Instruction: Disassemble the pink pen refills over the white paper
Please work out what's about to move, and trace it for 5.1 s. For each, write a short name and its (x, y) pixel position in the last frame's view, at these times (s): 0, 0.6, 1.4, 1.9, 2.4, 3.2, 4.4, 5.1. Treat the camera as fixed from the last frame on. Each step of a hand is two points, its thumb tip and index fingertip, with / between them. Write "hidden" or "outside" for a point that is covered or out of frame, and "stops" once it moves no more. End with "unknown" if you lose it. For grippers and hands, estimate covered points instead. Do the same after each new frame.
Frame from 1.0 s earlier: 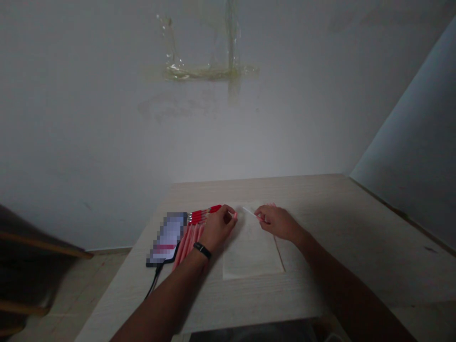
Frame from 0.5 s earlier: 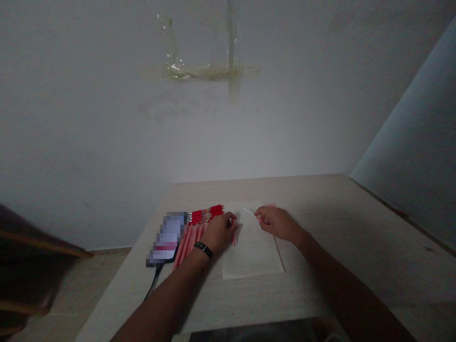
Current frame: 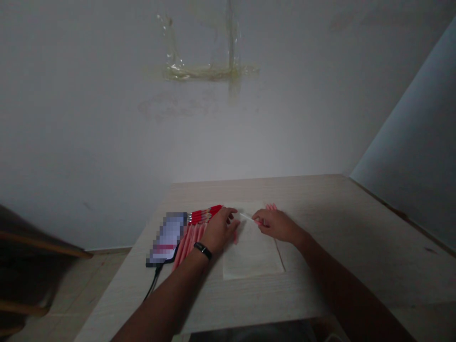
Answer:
pink pen cap: (259, 221) (257, 222) (260, 217) (264, 210) (267, 212) (257, 225) stops
left hand: (238, 222)/(238, 213) (242, 228)/(245, 227) (243, 230)/(244, 232) (243, 229)/(242, 232) (240, 226)/(240, 231) (240, 226)/(240, 230) stops
right hand: (262, 225)/(254, 222) (258, 225)/(254, 224) (260, 219)/(254, 219) (265, 212)/(260, 211) (265, 213)/(261, 212) (261, 221)/(259, 218) (255, 225)/(257, 225) (261, 227)/(263, 228)

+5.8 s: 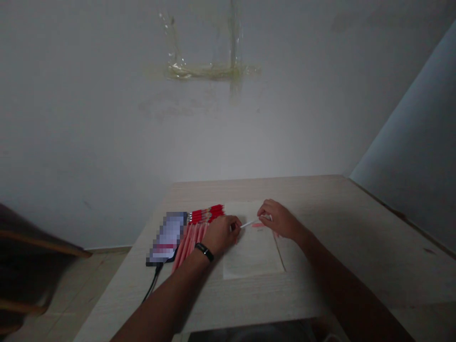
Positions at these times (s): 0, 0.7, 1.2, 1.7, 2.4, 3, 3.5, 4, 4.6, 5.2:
pink pen barrel: hidden hidden (237, 236) (236, 230) (239, 229) (240, 220) (243, 224) (237, 219) stops
thin white refill tube: (250, 223) (251, 232) (252, 236) stops
left hand: (238, 229)/(240, 232) (244, 234)/(247, 234) (238, 228)/(238, 225) (237, 232)/(236, 222) (243, 226)/(238, 220) (241, 226)/(241, 222) (244, 227)/(247, 221) (243, 220)/(244, 212) stops
right hand: (261, 218)/(260, 219) (255, 232)/(254, 232) (266, 236)/(264, 235) (263, 237)/(263, 235) (260, 225)/(263, 227) (255, 221)/(255, 218) (251, 222)/(253, 221) (250, 224)/(252, 219) (247, 231)/(248, 227) (252, 225)/(250, 220)

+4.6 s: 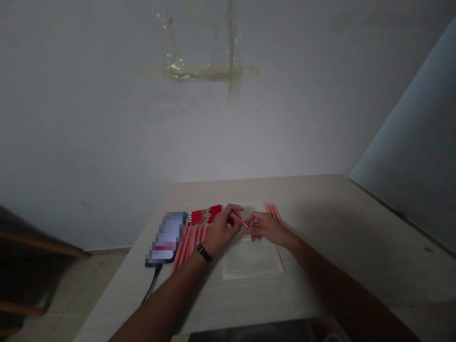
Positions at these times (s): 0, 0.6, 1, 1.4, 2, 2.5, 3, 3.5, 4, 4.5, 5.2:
left hand: (244, 221)/(243, 212) (242, 224)/(243, 215) (241, 225)/(244, 217) (239, 228)/(243, 222) (236, 229)/(240, 223) (236, 229)/(241, 224) (240, 227)/(244, 219) (241, 221)/(241, 210) (242, 221)/(243, 210) (240, 223)/(243, 213) (236, 226)/(238, 218)
right hand: (246, 231)/(247, 227) (251, 225)/(249, 221) (251, 223)/(250, 220) (250, 223)/(251, 222) (249, 231)/(245, 225) (252, 223)/(251, 221) (248, 223)/(248, 222) (247, 224)/(249, 223) (246, 230)/(247, 227) (247, 224)/(251, 223) (245, 234)/(248, 233)

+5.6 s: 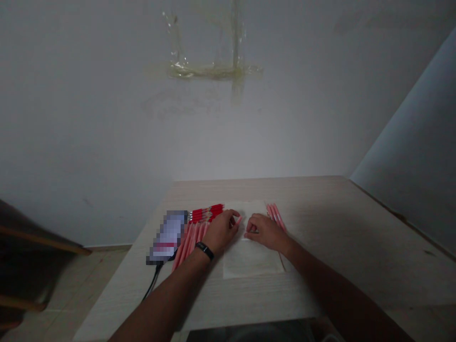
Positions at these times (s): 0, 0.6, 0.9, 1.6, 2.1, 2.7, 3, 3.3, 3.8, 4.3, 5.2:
pink pen barrel: (236, 220) (241, 226) stops
left hand: (238, 225)/(240, 218) (243, 226)/(241, 219) (241, 228)/(242, 218) (239, 228)/(240, 220) (236, 229)/(240, 223) (239, 229)/(242, 222) (239, 225)/(240, 221) (226, 211)/(225, 215) (222, 204)/(213, 215) (223, 204)/(217, 215) (221, 209)/(223, 207)
right hand: (246, 236)/(249, 234) (251, 223)/(254, 225) (252, 223)/(254, 225) (253, 223)/(255, 225) (254, 223)/(256, 225) (254, 222)/(256, 225) (259, 219)/(260, 221) (270, 211)/(278, 216) (273, 206)/(285, 216) stops

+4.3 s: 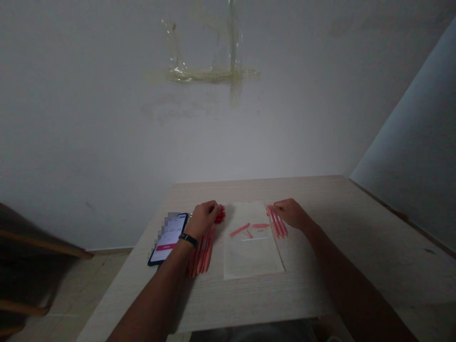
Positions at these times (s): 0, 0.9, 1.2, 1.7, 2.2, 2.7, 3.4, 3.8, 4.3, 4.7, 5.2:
small pink pen tip section: (249, 234) (249, 234) (249, 234) (249, 234) (250, 231) (250, 231) (251, 228) (252, 225) (251, 223) stops
left hand: (223, 206)/(217, 216) (220, 210)/(223, 208) (221, 211)/(224, 209) (240, 227)/(242, 227) (244, 231)/(244, 236) (244, 229)/(243, 235) (241, 229)/(242, 230) (241, 227)/(244, 223) (244, 225)/(245, 225) (243, 229)/(246, 221) (245, 230)/(248, 220)
right hand: (270, 207)/(281, 218) (272, 208)/(281, 217) (271, 208)/(279, 217) (257, 226)/(259, 225) (253, 233)/(254, 229) (253, 233)/(254, 232) (255, 230)/(255, 232) (256, 228)/(254, 227) (255, 225)/(252, 224) (249, 228)/(248, 227) (247, 230)/(248, 230)

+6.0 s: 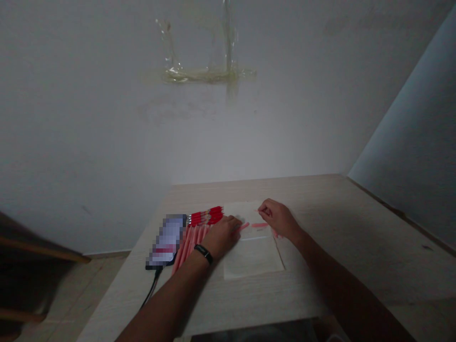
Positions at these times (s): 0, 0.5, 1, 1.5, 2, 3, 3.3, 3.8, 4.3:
pink pen barrel: (242, 227) (240, 226) (239, 224) (242, 226) (243, 226) (239, 222) (237, 218) (239, 224) (239, 228)
left hand: (236, 235)/(243, 228) (235, 232)/(241, 226) (233, 230)/(240, 225) (237, 232)/(245, 225) (237, 233)/(246, 226) (237, 228)/(238, 226) (238, 224)/(238, 223) (238, 228)/(241, 221) (242, 226)/(242, 228)
right hand: (261, 212)/(262, 214) (261, 212)/(262, 214) (260, 214)/(259, 216) (253, 222)/(254, 223) (252, 222)/(251, 222) (256, 222)/(252, 221) (256, 222)/(252, 221) (260, 230)/(261, 232) (263, 238)/(262, 237)

